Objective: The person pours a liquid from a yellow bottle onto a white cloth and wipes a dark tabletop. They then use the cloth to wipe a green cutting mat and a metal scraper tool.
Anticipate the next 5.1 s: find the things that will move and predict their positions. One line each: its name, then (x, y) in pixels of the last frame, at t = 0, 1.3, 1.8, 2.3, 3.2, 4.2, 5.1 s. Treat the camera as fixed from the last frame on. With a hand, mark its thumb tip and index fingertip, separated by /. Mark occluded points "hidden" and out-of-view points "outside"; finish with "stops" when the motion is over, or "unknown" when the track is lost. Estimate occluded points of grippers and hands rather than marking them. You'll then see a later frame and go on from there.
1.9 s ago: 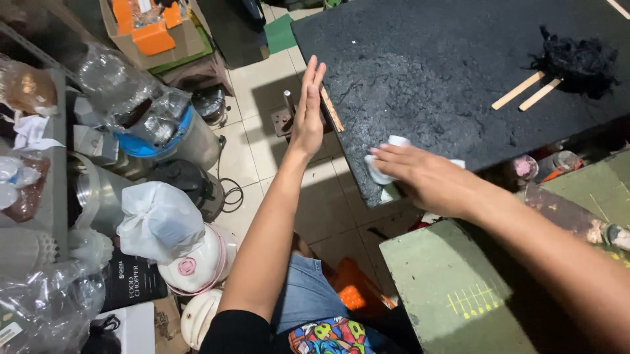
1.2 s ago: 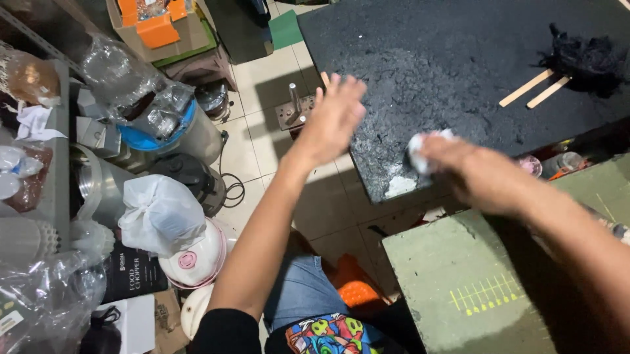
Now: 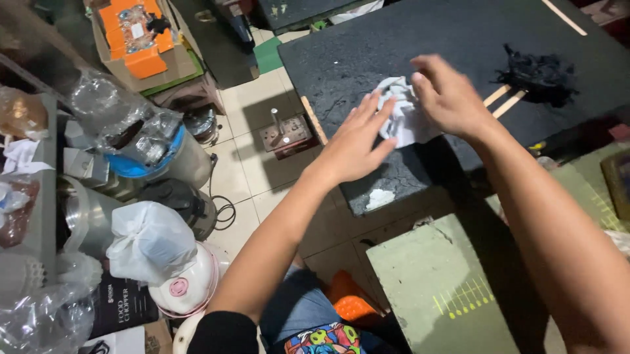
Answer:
white cloth: (404, 111) (379, 109) (349, 76) (311, 81) (320, 73) (374, 63) (387, 95)
yellow bottle with blue label: (619, 182) (619, 182) (619, 182) (623, 61) (499, 45) hidden outside
left hand: (395, 138)/(394, 97) (376, 124)/(386, 111) (348, 85)/(347, 68) (303, 74)/(294, 55) (316, 73)/(312, 54) (377, 78)/(381, 49) (384, 119)/(376, 84)

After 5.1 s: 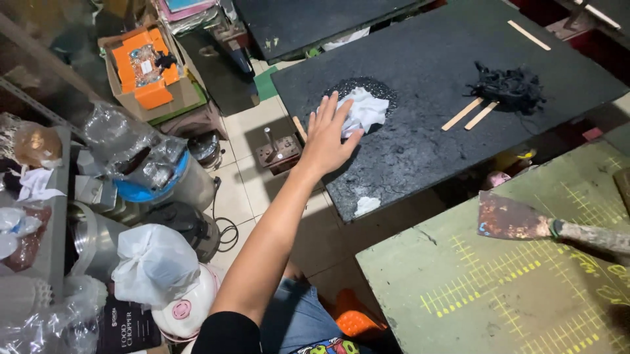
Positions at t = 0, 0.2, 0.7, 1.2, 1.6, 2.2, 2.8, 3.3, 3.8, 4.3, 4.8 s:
white cloth: (362, 110) (347, 106) (339, 101) (342, 105) (345, 114) (362, 74) (327, 72) (305, 132) (275, 79) (333, 179) (314, 66)
left hand: (363, 132)/(354, 102) (384, 143)/(390, 117) (329, 138)/(321, 115) (330, 139)/(321, 118) (330, 142)/(327, 127) (332, 141)/(326, 123) (312, 143)/(311, 133) (292, 145)/(278, 121) (289, 133)/(276, 111) (311, 123)/(306, 107) (316, 130)/(309, 111)

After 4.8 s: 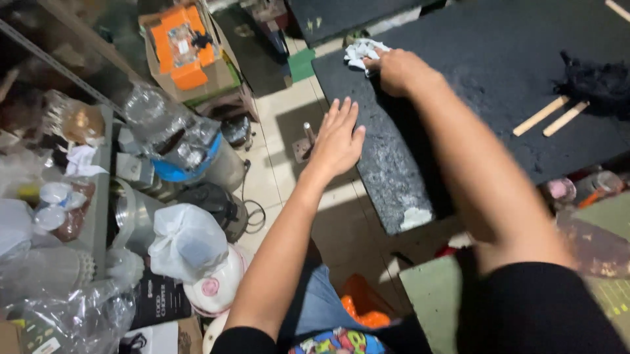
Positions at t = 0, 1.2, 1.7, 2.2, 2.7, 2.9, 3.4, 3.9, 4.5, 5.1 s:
white cloth: (364, 54) (457, 124) (372, 119) (326, 75) (386, 91) (453, 74) (435, 137) (426, 186) (381, 203) (463, 174)
left hand: (362, 127)/(355, 105) (380, 164)/(382, 137) (353, 137)/(359, 113) (346, 148)/(348, 124) (370, 136)/(366, 116) (380, 137)/(373, 111) (374, 134)/(381, 121) (398, 162)/(421, 144) (391, 153)/(402, 136) (406, 177)/(409, 153)
right hand: (389, 80)/(363, 67) (505, 164)/(449, 134) (395, 142)/(366, 122) (345, 100)/(324, 91) (413, 117)/(387, 101) (472, 107)/(442, 87) (460, 177)/(439, 152) (420, 200)/(428, 155) (390, 207)/(382, 186) (476, 182)/(479, 158)

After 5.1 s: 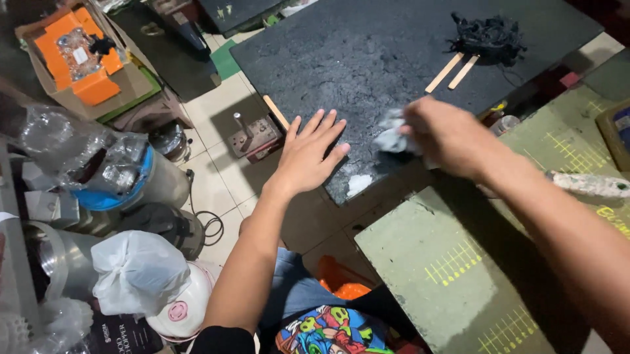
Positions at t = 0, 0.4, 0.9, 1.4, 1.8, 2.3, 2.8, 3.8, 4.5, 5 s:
white cloth: (395, 134) (385, 171) (428, 207) (404, 229) (519, 233) (473, 273) (471, 261) (441, 326) outside (443, 267)
left hand: (346, 146)/(345, 124) (343, 145)/(345, 122) (351, 148)/(349, 125) (412, 217)/(423, 192) (434, 240)/(426, 196) (446, 257)/(448, 217) (426, 235)/(431, 198) (331, 216)/(364, 199) (383, 253)/(404, 218) (490, 238)/(496, 206)
right hand: (407, 138)/(405, 116) (400, 179)/(384, 167) (384, 231)/(371, 221) (401, 249)/(394, 240) (529, 253)/(518, 228) (492, 286)/(469, 273) (491, 283)/(478, 261) (448, 353)/(414, 323) outside/(421, 352) (447, 279)/(444, 254)

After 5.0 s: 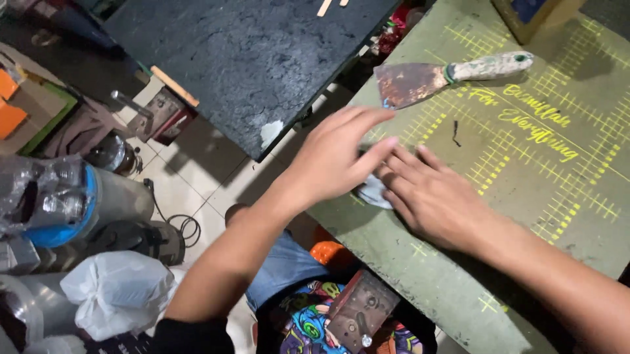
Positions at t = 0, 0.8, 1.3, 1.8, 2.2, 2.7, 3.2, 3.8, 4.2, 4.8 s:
white cloth: (375, 191) (407, 194) (456, 149) (399, 178) (402, 202) (426, 208) (429, 192) (460, 71) (426, 4) (395, 47)
rusty metal scraper with white handle: (446, 75) (370, 91) (277, 75) stops
left hand: (394, 144)/(396, 113) (356, 114)/(344, 101) (308, 95)/(285, 59) (382, 182)/(376, 141) (418, 181)/(441, 165) (448, 119)/(462, 108) (401, 91)/(399, 95) (351, 132)/(341, 109) (338, 119)/(324, 95) (276, 65)/(331, 77)
right hand: (379, 200)/(375, 178) (436, 208)/(410, 180) (478, 170)/(468, 144) (424, 210)/(393, 182) (433, 231)/(405, 219) (455, 234)/(432, 219) (453, 217)/(441, 187) (454, 96)/(451, 66) (420, 18)/outside (393, 58)/(391, 42)

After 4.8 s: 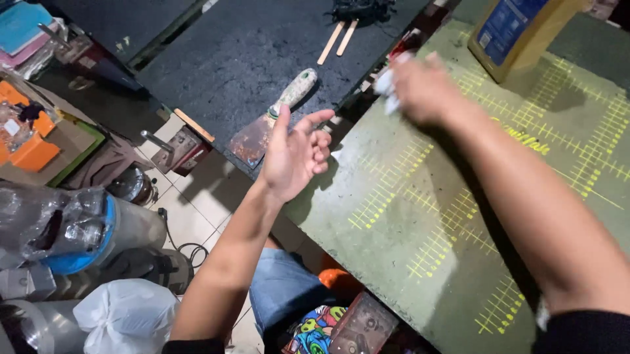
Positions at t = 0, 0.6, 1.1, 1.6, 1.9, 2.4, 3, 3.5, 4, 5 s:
white cloth: (390, 85) (351, 159) (367, 157) (343, 168) (370, 224) (388, 210) (497, 178) (448, 212) (457, 248) (554, 173)
left hand: (282, 105)/(331, 113) (264, 104)/(329, 108) (236, 104)/(294, 82) (322, 149)/(317, 121) (353, 200)/(348, 164) (374, 211)/(358, 167) (376, 218)/(362, 169) (419, 282)/(420, 218) (443, 300)/(454, 233) (400, 251)/(391, 194)
right hand: (387, 94)/(385, 81) (342, 166)/(333, 135) (362, 101)/(355, 85) (347, 193)/(335, 166) (389, 239)/(369, 218) (409, 225)/(391, 192) (497, 215)/(490, 201) (461, 238)/(450, 218) (469, 278)/(463, 258) (554, 214)/(552, 174)

